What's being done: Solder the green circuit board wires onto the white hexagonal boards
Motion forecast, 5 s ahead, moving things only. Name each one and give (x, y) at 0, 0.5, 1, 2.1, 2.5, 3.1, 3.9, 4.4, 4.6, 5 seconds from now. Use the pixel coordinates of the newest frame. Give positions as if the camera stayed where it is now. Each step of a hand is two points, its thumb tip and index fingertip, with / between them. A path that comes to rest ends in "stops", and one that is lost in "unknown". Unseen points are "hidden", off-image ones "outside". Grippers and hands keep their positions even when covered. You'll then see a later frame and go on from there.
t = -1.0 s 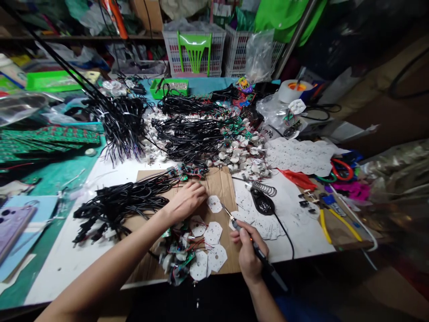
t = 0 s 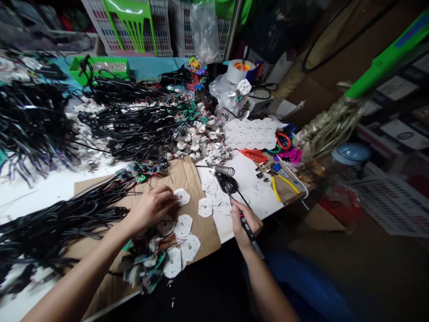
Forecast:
soldering iron: (244, 224) (242, 220) (207, 230) (210, 227) stops
left hand: (174, 199)/(174, 202) (171, 201)/(171, 206) (169, 203)/(169, 208) (169, 203)/(170, 207) (171, 207)/(172, 204) (169, 208)/(170, 208) (172, 207)/(175, 210) (175, 199)/(175, 203) stops
right hand: (236, 206)/(232, 199) (234, 206)/(230, 200) (195, 217)/(189, 213) (196, 214)/(191, 210) stops

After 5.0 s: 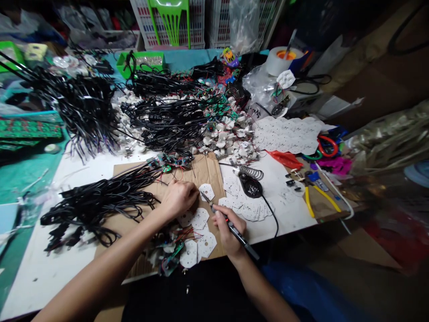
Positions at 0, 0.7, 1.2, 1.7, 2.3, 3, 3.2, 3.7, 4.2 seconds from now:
left hand: (195, 191)/(195, 195) (195, 192)/(194, 195) (196, 193)/(195, 197) (119, 152)/(121, 152) (126, 152)/(127, 153) (171, 185)/(172, 182) (182, 189)/(183, 190) (196, 188)/(194, 192) (200, 188)/(197, 192)

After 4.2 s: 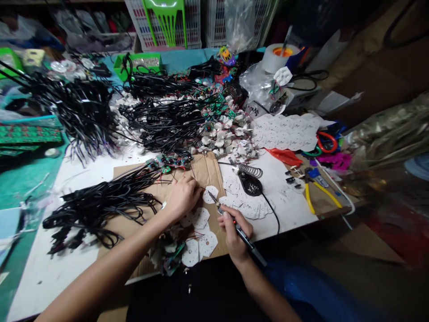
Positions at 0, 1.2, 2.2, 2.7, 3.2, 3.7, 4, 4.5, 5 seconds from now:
soldering iron: (237, 227) (237, 226) (236, 228) (235, 228) (231, 232) (243, 226) (235, 218) (221, 212) (220, 215)
white hexagonal board: (210, 194) (210, 194) (210, 194) (210, 194) (210, 194) (210, 194) (203, 203) (198, 208) (198, 209)
white hexagonal board: (226, 202) (226, 202) (226, 202) (226, 202) (226, 202) (226, 202) (224, 206) (214, 201) (210, 199)
left hand: (200, 188)/(197, 192) (199, 188)/(198, 192) (197, 194)/(198, 197) (197, 195)/(197, 198) (196, 195)/(197, 198) (198, 195)/(197, 194) (195, 197)/(192, 197) (184, 194)/(182, 196) (182, 206)/(184, 207)
right hand: (227, 212)/(221, 206) (227, 211)/(221, 205) (226, 214)/(219, 209) (224, 214)/(217, 210) (221, 217)/(215, 212) (231, 213)/(228, 202) (227, 213)/(223, 200) (214, 203)/(209, 191) (211, 204)/(207, 192)

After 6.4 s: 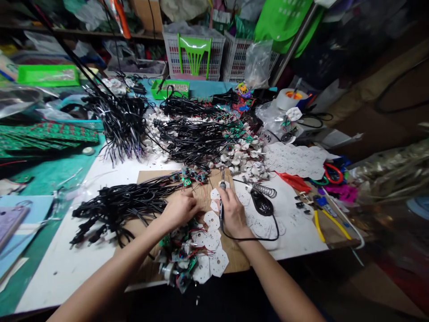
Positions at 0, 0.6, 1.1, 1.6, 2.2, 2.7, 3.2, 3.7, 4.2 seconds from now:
soldering iron: (222, 202) (228, 209) (230, 218) (236, 234) (273, 251) (272, 242) (270, 240) (237, 235) (227, 232)
white hexagonal board: (215, 196) (222, 187) stops
white hexagonal board: (215, 206) (213, 201) (209, 200) stops
green circuit board with wires: (187, 182) (187, 183) (185, 174) (186, 191) (191, 180) (190, 181) (190, 181) (187, 181) (187, 182)
left hand: (202, 204)/(194, 211) (208, 199)/(207, 198) (178, 175)/(183, 162) (181, 197)/(192, 194) (193, 205)/(187, 209) (186, 198)/(185, 203) (201, 197)/(200, 203) (200, 196)/(195, 199) (199, 198)/(195, 201)
right hand: (220, 198)/(216, 186) (222, 203)/(221, 192) (223, 215)/(221, 203) (228, 230)/(227, 217) (267, 237)/(263, 225) (267, 222)/(262, 214) (263, 223)/(259, 213) (228, 222)/(223, 213) (218, 221)/(213, 214)

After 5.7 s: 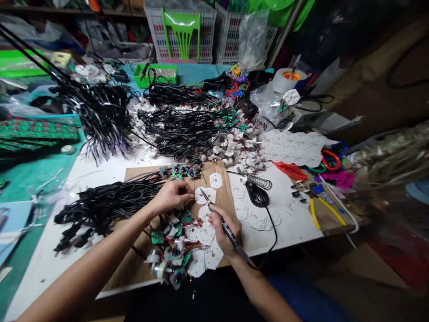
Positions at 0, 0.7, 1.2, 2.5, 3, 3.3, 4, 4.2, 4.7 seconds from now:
left hand: (192, 196)/(189, 197) (192, 193)/(191, 195) (187, 196)/(187, 197) (194, 196)/(193, 200) (192, 194)/(191, 198) (192, 194)/(191, 197) (191, 194)/(191, 198) (192, 195)/(192, 198) (151, 154)/(148, 150)

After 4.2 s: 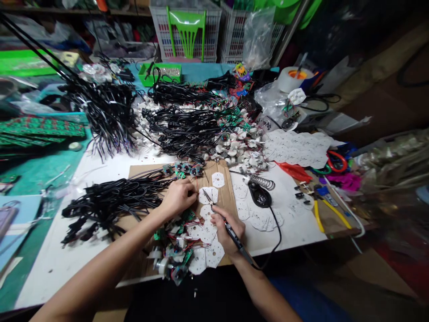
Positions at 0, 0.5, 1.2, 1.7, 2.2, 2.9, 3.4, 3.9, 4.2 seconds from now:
left hand: (195, 193)/(195, 196) (155, 152)/(153, 148) (163, 172)/(162, 171) (182, 177)/(180, 169) (194, 191)/(192, 195) stops

